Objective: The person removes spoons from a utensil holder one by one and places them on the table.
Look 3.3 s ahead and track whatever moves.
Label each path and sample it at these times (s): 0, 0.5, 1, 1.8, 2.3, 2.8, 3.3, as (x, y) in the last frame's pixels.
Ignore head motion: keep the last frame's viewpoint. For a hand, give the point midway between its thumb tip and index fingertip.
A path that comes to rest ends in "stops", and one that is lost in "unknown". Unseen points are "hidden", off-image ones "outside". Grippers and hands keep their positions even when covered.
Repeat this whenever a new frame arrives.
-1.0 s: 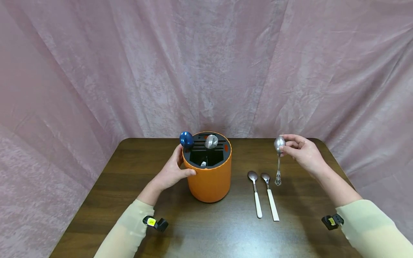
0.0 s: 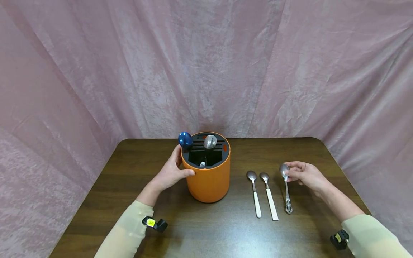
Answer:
right hand: (282, 167) (278, 173) (275, 175) (278, 177) (280, 178) (284, 161) (274, 146)

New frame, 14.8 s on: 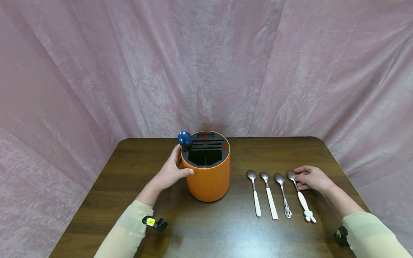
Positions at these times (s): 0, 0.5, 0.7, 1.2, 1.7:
right hand: (291, 175) (294, 172) (295, 169) (292, 158) (278, 143)

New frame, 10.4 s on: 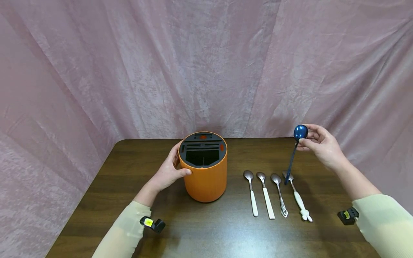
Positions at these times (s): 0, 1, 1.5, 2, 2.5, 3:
long blue metallic spoon: (294, 154) (313, 179) (316, 193) (313, 196) stops
right hand: (297, 134) (306, 154) (303, 167) (300, 171) stops

